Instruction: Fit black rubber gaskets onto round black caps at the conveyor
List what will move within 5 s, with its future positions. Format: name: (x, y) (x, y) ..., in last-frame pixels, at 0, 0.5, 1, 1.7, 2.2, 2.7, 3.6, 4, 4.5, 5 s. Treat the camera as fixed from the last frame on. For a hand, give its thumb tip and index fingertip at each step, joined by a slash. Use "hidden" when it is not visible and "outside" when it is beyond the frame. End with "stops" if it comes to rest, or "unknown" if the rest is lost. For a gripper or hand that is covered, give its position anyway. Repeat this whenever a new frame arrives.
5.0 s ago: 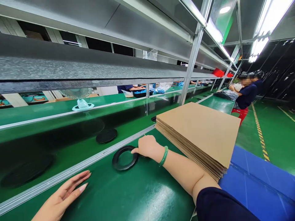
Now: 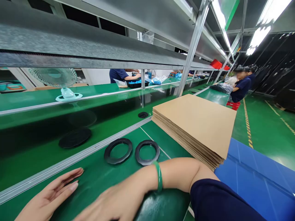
black rubber ring gasket: (118, 151) (118, 151) (118, 151) (129, 140) (130, 148) stops
black rubber ring gasket: (79, 211) (87, 199) (110, 167) (111, 168) (110, 168) (91, 171) stops
black rubber ring gasket: (119, 217) (121, 212) (107, 211) outside stops
round black cap: (143, 115) (143, 115) (143, 115) (143, 115) (143, 115) (138, 119) (84, 170) (80, 173) (81, 173) (84, 172)
right hand: outside (105, 211)/(92, 210) (100, 190)/(106, 171) (131, 142)/(126, 141) (136, 124)/(134, 124) (137, 119)/(138, 118) (83, 171)/(84, 168) (80, 176)/(82, 172) (82, 176)/(80, 176) (83, 175)/(84, 174)

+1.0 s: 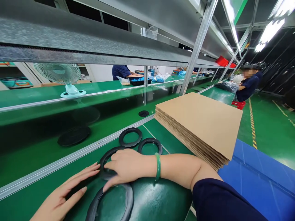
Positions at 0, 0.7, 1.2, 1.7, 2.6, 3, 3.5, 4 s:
black rubber ring gasket: (130, 138) (132, 136) (133, 144) stops
black rubber ring gasket: (114, 161) (114, 163) (113, 163) (95, 165) stops
black rubber ring gasket: (111, 203) (114, 214) stops
round black cap: (144, 114) (144, 114) (144, 114) (141, 115) (90, 163) (86, 166) (87, 166) (89, 165)
right hand: (104, 184)/(110, 166) (134, 139)/(129, 137) (139, 121)/(137, 120) (139, 115)/(140, 114) (87, 164)/(88, 161) (85, 169)/(87, 166) (87, 169)/(85, 169) (87, 168)/(88, 168)

